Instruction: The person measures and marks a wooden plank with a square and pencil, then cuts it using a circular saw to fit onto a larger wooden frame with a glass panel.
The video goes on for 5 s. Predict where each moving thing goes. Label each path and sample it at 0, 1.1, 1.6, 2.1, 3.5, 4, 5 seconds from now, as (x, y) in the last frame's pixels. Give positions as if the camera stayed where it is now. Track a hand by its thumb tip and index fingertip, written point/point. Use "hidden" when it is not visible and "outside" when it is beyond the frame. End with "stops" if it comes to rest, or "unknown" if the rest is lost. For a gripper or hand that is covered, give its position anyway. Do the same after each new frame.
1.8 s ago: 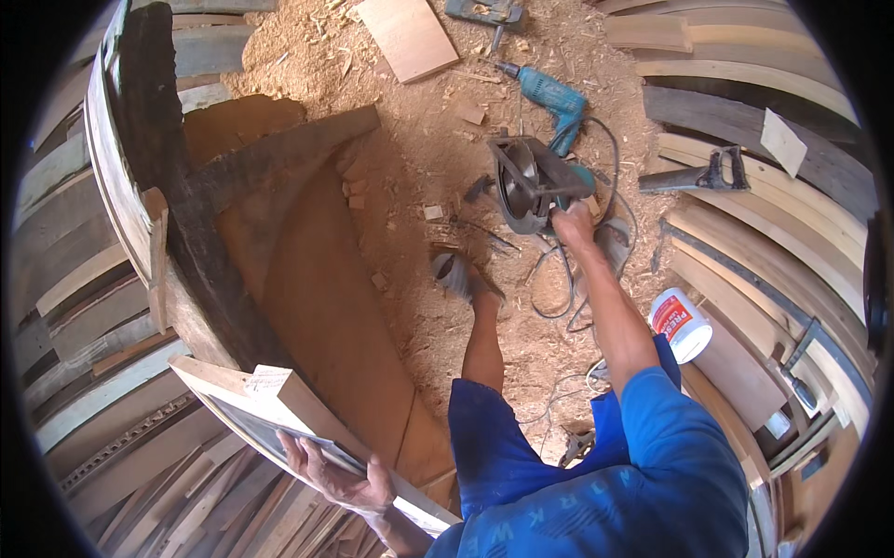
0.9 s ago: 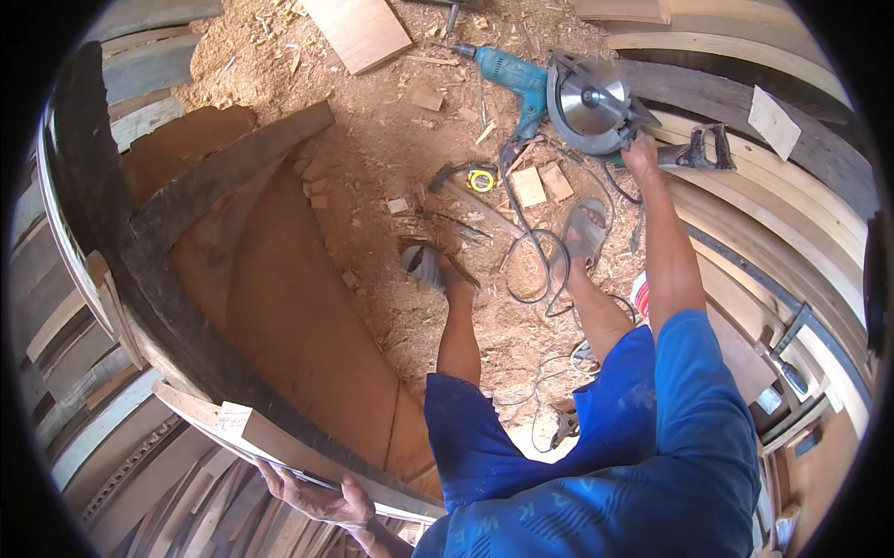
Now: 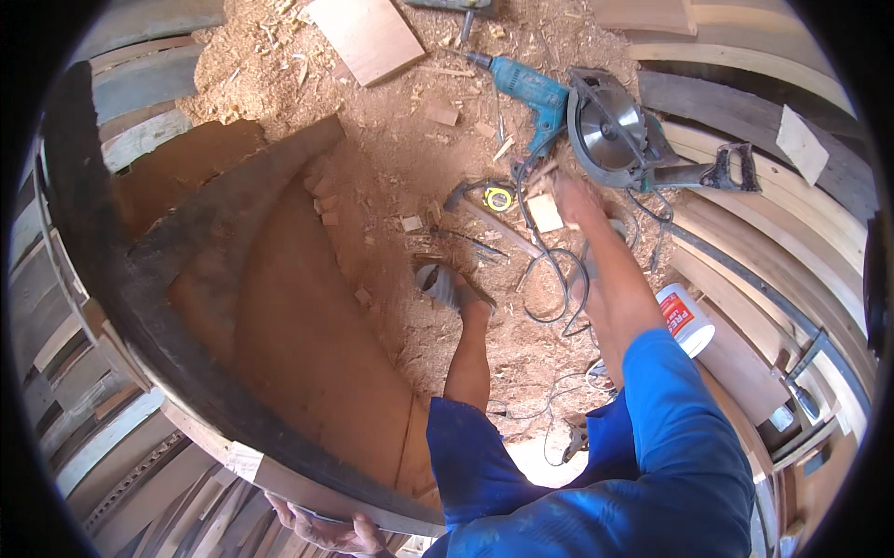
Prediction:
metal try square: (321, 516) (294, 497) (288, 468) (277, 459) (255, 482) (321, 489) (321, 489)
left hand: (360, 520)/(290, 503) (353, 490)/(293, 484) (327, 439)/(274, 440) (331, 417)/(275, 414) (369, 440)/(282, 438) (562, 463)/(539, 442) (509, 461)/(480, 454)
right hand: (569, 194)/(567, 181) (568, 304)/(573, 278) (568, 439)/(579, 409) (540, 470)/(554, 454) (576, 438)/(579, 429) (667, 388)/(670, 378) (546, 137)/(558, 118)

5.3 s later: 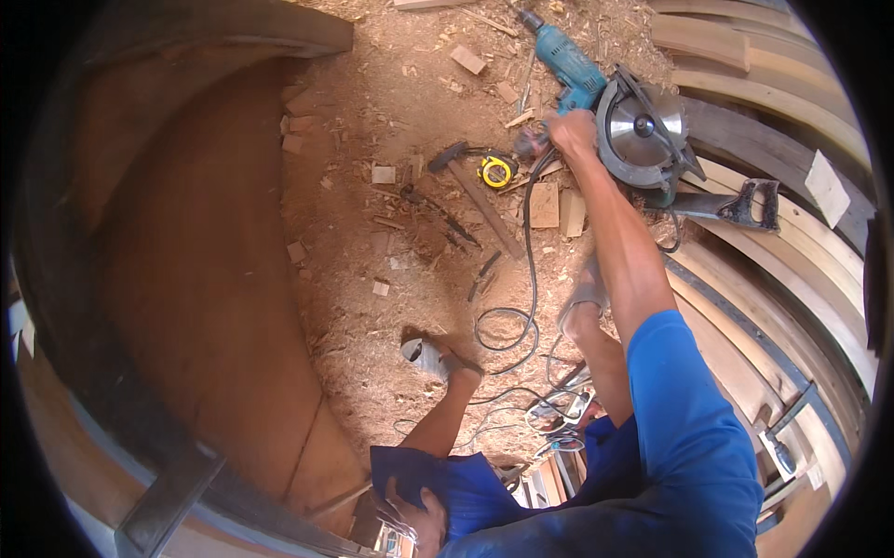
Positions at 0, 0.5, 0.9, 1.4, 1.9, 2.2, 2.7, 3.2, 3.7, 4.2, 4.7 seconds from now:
metal try square: (165, 505) (165, 505) (165, 505) (165, 505) (92, 438) (104, 417) (75, 393) (63, 367) (61, 361) (60, 355) (60, 352)
dark pencil: hidden (580, 85) hidden hidden hidden (166, 422) (165, 454) (154, 440) (137, 442) (131, 436) (120, 433)
left hand: (425, 494)/(389, 482) (415, 487)/(379, 472) (421, 485)/(381, 475) (450, 477)/(417, 457) (309, 532)/(205, 513) (319, 521)/(181, 467) (257, 517)/(106, 443) (237, 500)/(89, 409) (244, 498)/(91, 404) (252, 500)/(94, 398) (253, 497)/(98, 400)
right hand: (547, 116)/(575, 117) (538, 174)/(547, 164) (571, 102)/(592, 78) (572, 188)/(574, 181) (251, 511)/(205, 443) (224, 466)/(230, 427) (204, 471)/(210, 426) (187, 448)/(201, 407) (176, 454)/(189, 410) (174, 450)/(186, 410) (170, 457)/(175, 400)

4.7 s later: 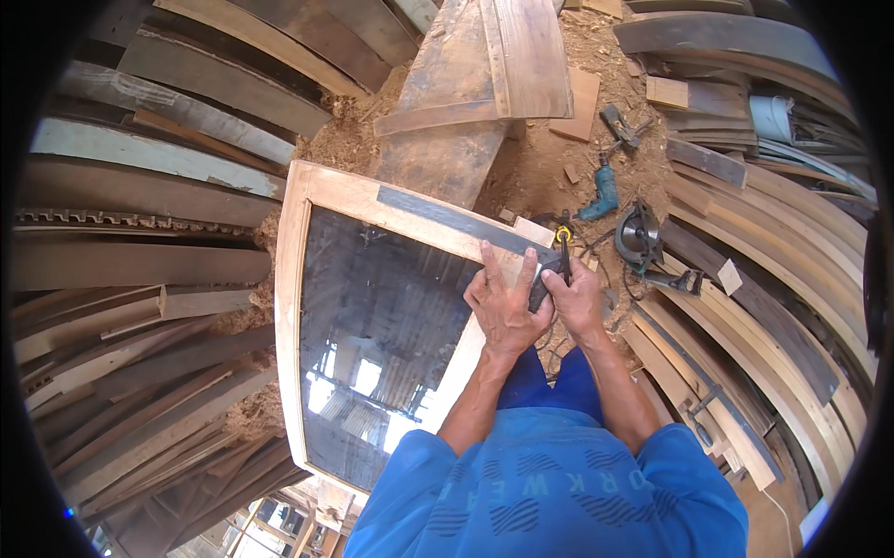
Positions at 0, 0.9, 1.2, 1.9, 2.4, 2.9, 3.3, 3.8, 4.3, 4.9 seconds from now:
metal try square: (478, 227) (478, 228) (475, 226) (474, 226) (477, 224) (485, 227) (624, 194) (640, 217) (578, 261) (534, 227)
dark pencil: (564, 258) (566, 256) (627, 243) (569, 255) (570, 245) (564, 259) (667, 246) hidden hidden hidden
left hand: (546, 296)/(532, 252) (547, 296)/(533, 251) (545, 298)/(533, 251) (549, 295)/(533, 250) (547, 296)/(533, 250) (544, 296)/(526, 248) (522, 304)/(489, 266) (523, 297)/(497, 262) (504, 291)/(487, 252) (507, 300)/(482, 260)
right hand: (546, 273)/(544, 262) (549, 272)/(549, 266) (603, 243)/(599, 237) (551, 252)/(546, 241) (553, 245)/(548, 237) (551, 264)/(551, 260) (644, 239)/(635, 244) (636, 256)/(628, 261) (583, 282)/(584, 281) (541, 250)/(542, 248)

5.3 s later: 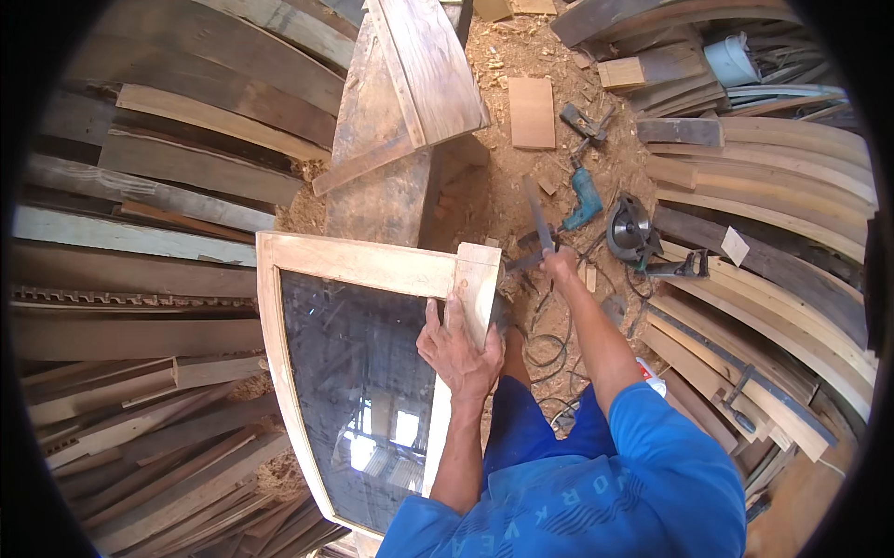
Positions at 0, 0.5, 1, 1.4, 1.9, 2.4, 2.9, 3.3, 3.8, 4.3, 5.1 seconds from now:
metal try square: (539, 230) (523, 132) (547, 152) stops
wooden guide board with cross strip: (430, 74) (430, 74) (436, 47) (560, 90) (409, 316) (396, 297) (396, 295) (398, 293) (394, 294) (406, 292) (411, 306)
left hand: (489, 329)/(451, 295) (488, 332)/(452, 298) (491, 330)/(451, 299) (454, 336)/(428, 309) (501, 384)/(442, 355) (501, 376)/(481, 345) (504, 371)/(487, 342) (504, 371)/(487, 343) (502, 371)/(487, 344) (496, 374)/(484, 344) (488, 395)/(472, 372)
right hand: (544, 248)/(544, 256) (517, 164)/(527, 161) (492, 70)/(486, 74) (667, 148)/(640, 126) (525, 310)/(514, 300) (498, 321)/(495, 317) (500, 316)/(496, 313) (500, 316)/(496, 315) (498, 317)/(492, 311) (568, 305)/(568, 300) (624, 262)/(624, 252)

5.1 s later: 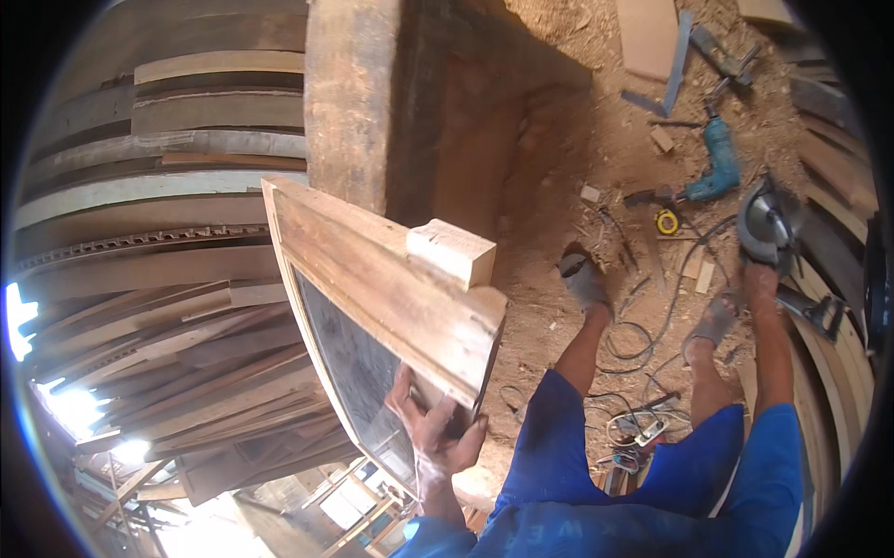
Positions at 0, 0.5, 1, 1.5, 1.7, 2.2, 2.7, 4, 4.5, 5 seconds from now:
teal circular saw: (767, 227) (744, 293) (738, 329) (615, 317) (614, 321) (605, 323) (578, 336) (705, 316) (715, 260) (696, 274)
wooden guide board with cross strip: (391, 290) (336, 290) (331, 294) (335, 287) (335, 291) (326, 290) stops
left hand: (481, 420)/(455, 395) (496, 390)/(477, 358) (516, 390)/(498, 356) (509, 383)/(493, 349) (518, 383)/(489, 348) (517, 386)/(461, 353) (514, 388)/(458, 356) stops
right hand: (746, 262)/(749, 249) (741, 351)/(749, 312) (654, 522)/(694, 469) (528, 543)/(539, 476) (535, 534)/(545, 469) (533, 543)/(543, 501) (532, 523)/(545, 491) outside/(642, 524) (676, 507)/(687, 445) (654, 510)/(662, 454)

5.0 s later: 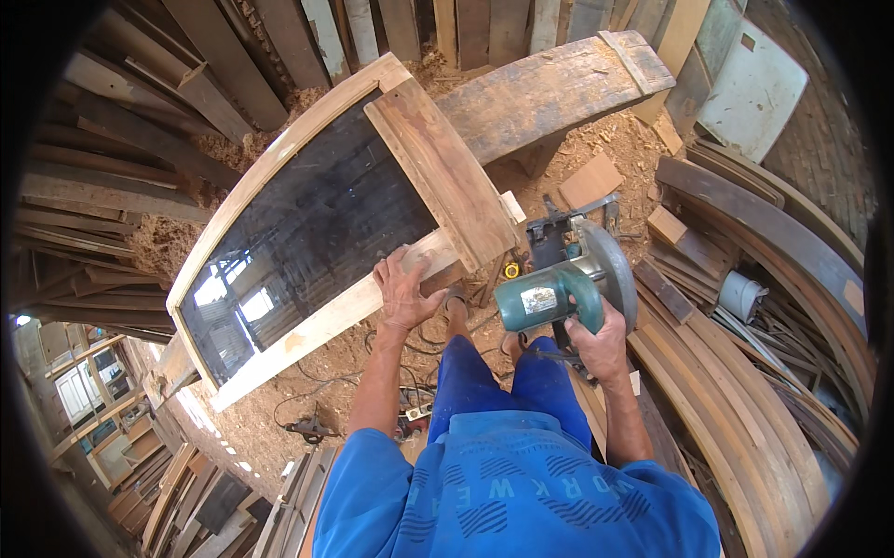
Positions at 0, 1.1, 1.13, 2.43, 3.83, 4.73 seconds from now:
teal circular saw: (570, 276) (570, 279) (568, 279) (499, 257) (482, 234) (600, 294)
right hand: (568, 323)/(571, 303) (569, 330)/(573, 310) (569, 330)/(573, 311) (502, 306)/(504, 291) (484, 276)/(481, 258) (587, 333)/(596, 307)

